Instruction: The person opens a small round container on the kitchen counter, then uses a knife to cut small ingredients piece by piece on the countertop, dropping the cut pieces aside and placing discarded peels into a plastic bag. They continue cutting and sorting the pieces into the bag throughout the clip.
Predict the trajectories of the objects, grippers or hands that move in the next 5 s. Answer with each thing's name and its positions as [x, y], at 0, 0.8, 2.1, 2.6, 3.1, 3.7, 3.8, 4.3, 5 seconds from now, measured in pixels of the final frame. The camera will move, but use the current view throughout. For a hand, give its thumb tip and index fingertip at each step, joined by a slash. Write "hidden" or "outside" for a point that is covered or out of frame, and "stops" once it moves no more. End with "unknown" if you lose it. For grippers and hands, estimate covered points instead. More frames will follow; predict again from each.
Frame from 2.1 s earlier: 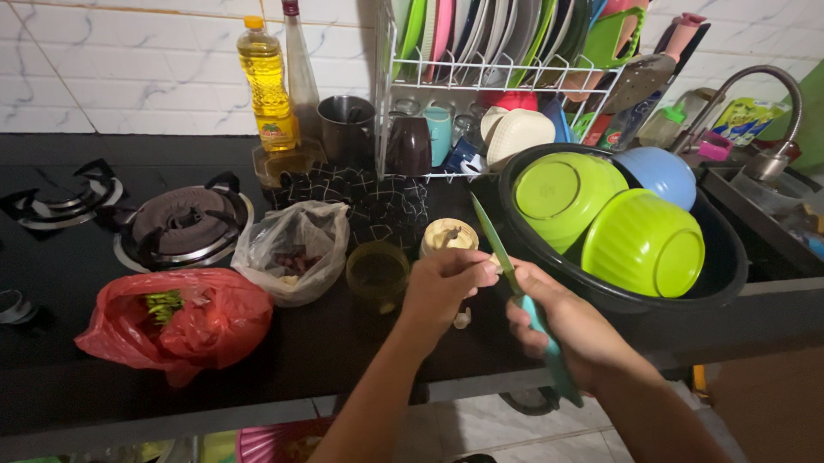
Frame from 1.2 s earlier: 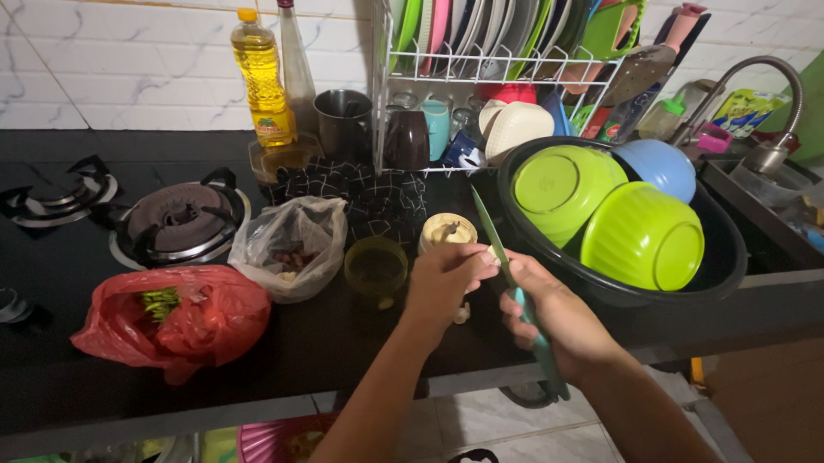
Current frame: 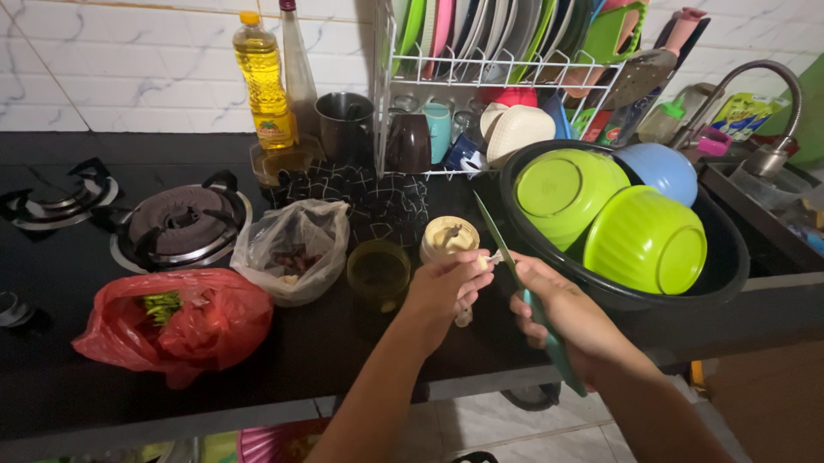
teal-handled green knife: [524, 292] [504, 295] [497, 300] [507, 304] [469, 257] [512, 272] [512, 271] [508, 268] [511, 297]
clear plastic bag of shallots: [294, 253] [294, 253] [293, 241] [283, 240] [298, 246] stops
pale garlic clove: [484, 262] [403, 254] [371, 278] stops
small purple shallot: hidden hidden hidden hidden [444, 237] [492, 254] [493, 253] [492, 254] [486, 270]
left hand: [476, 263]/[484, 256] [402, 257]/[399, 251] [323, 251]/[329, 248] [316, 249]/[302, 239] [440, 236]/[445, 228] [492, 251]/[499, 246] [493, 254]/[498, 245] [492, 254]/[497, 249] [479, 277]/[481, 266]
right hand: [520, 263]/[501, 257] [487, 298]/[492, 309] [470, 300]/[482, 314] [482, 297]/[486, 313] [476, 261]/[461, 234] [512, 277]/[503, 247] [513, 275]/[503, 247] [512, 274]/[500, 257] [511, 270]/[497, 278]

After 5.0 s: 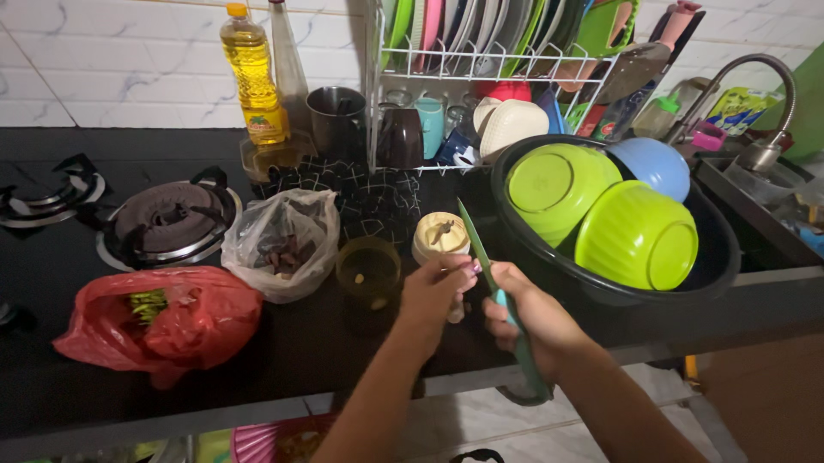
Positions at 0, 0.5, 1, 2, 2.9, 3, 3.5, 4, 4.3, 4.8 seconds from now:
teal-handled green knife: [498, 295] [498, 288] [473, 283] [494, 292] [505, 294] [499, 294] [478, 286] [479, 286] [481, 285] [494, 299]
left hand: [467, 275]/[469, 264] [455, 271]/[462, 267] [452, 273]/[453, 263] [459, 276]/[463, 265] [459, 276]/[460, 271] [457, 278]/[458, 270] [458, 277]/[454, 264] [460, 277]/[455, 265] [461, 273]/[459, 261] [459, 271]/[461, 261]
right hand: [498, 267]/[484, 276] [495, 261]/[480, 263] [475, 282]/[462, 267] [491, 277]/[477, 267] [503, 271]/[490, 257] [495, 274]/[487, 261] [478, 287]/[465, 268] [479, 280]/[465, 265] [486, 282]/[472, 264] [493, 275]/[474, 262]

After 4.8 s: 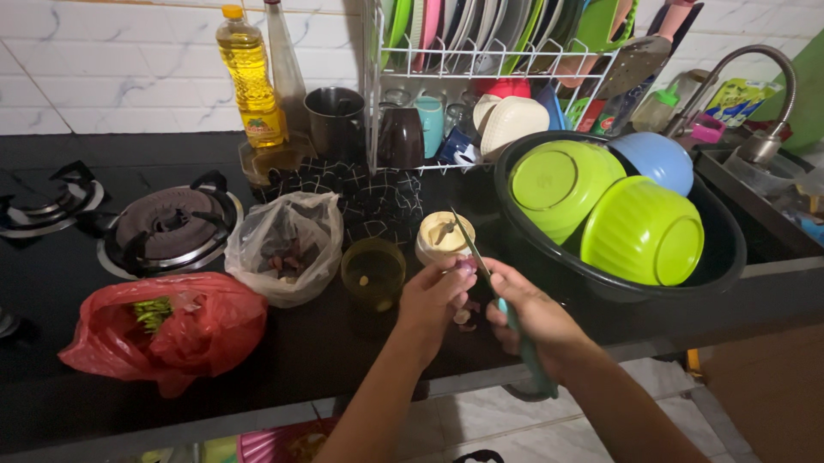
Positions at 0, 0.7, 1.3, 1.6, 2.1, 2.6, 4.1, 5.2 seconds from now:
teal-handled green knife: [498, 300] [506, 297] [501, 275] [506, 269] [482, 264] [477, 270] [509, 291] [511, 285]
small purple shallot: [465, 265] [457, 267] [386, 258] [372, 260] [379, 279] stops
left hand: [462, 273]/[463, 262] [453, 269]/[455, 263] [389, 259]/[376, 253] [371, 262]/[355, 255] [301, 241]/[291, 234] [280, 265]/[282, 259] [487, 268]/[487, 263] [473, 265]/[479, 265]
right hand: [496, 276]/[477, 263] [502, 276]/[484, 261] [477, 291]/[486, 289] [483, 282]/[484, 277] [458, 269]/[460, 271] [452, 273]/[454, 277] [512, 299]/[495, 265] [515, 285]/[497, 276]

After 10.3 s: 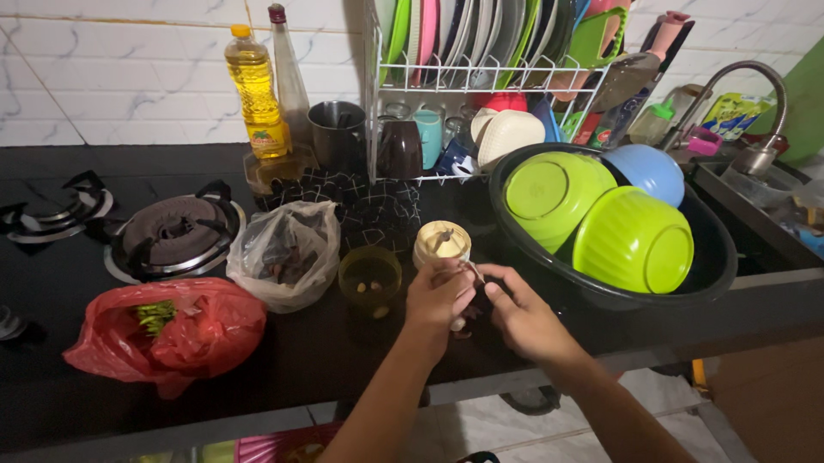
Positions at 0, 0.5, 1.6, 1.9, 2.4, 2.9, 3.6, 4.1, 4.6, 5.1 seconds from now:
teal-handled green knife: [488, 287] [491, 290] [501, 303] [506, 302] [504, 301] [507, 304] [475, 271] [432, 241] [419, 242] [399, 247]
small purple shallot: [467, 271] [470, 273] [474, 275] [480, 273] [474, 273] [463, 277] [419, 266] [373, 257] hidden hidden
left hand: [467, 276]/[459, 263] [469, 276]/[459, 265] [474, 280]/[475, 269] [473, 276]/[477, 270] [466, 276]/[472, 269] [456, 279]/[455, 271] [436, 275]/[422, 264] [381, 260]/[374, 259] [269, 267]/[263, 258] [298, 288]/[287, 279]
right hand: [488, 288]/[477, 278] [492, 284]/[475, 275] [497, 286]/[478, 277] [505, 282]/[481, 276] [503, 282]/[484, 274] [506, 285]/[486, 278] [451, 274]/[456, 283] [404, 241]/[413, 250] [391, 242]/[400, 250] [369, 246]/[377, 254]

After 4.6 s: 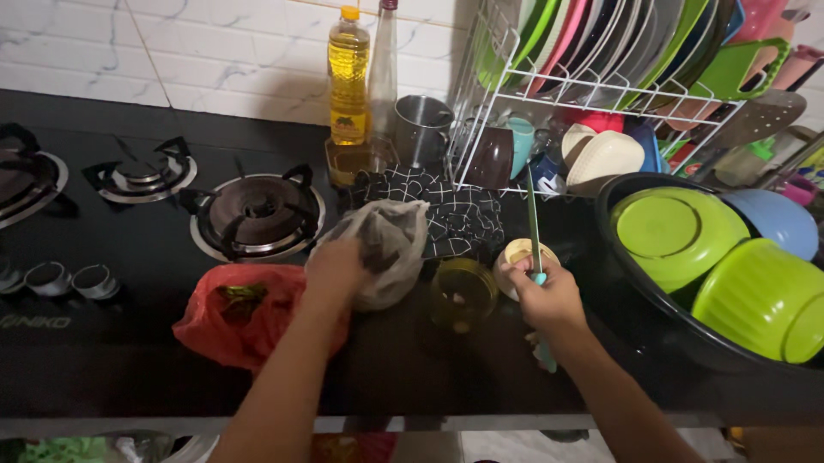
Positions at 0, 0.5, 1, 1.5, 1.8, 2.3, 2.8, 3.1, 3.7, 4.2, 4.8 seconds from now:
teal-handled green knife: [539, 273] [527, 279] [525, 289] [516, 292] [559, 286] [577, 336] [565, 356] [553, 349] [529, 324] [558, 339] [601, 362]
clear plastic bag of shallots: [376, 253] [381, 259] [383, 271] [392, 267] stops
pale garlic clove: hidden hidden hidden hidden [499, 274] [523, 349] [480, 339] stops
small purple shallot: hidden hidden hidden hidden hidden hidden [524, 359] [521, 359] [490, 352] [561, 354] [588, 354]
left hand: [361, 264]/[355, 254] [389, 292]/[378, 280] [415, 333]/[388, 317] [423, 272]/[409, 260] [507, 277]/[496, 259] [528, 353]/[520, 342] [537, 365]/[526, 354] [524, 358]/[516, 351] [491, 352]/[482, 347] [557, 352]/[549, 346] [589, 352]/[582, 344]
right hand: [507, 267]/[514, 277] [493, 272]/[499, 281] [490, 285]/[497, 296] [484, 289]/[481, 298] [520, 280]/[513, 276] [551, 338]/[546, 346] [536, 355]/[529, 355] [528, 338]/[523, 350] [510, 311]/[511, 312] [589, 383]/[566, 350] [609, 366]/[588, 349]

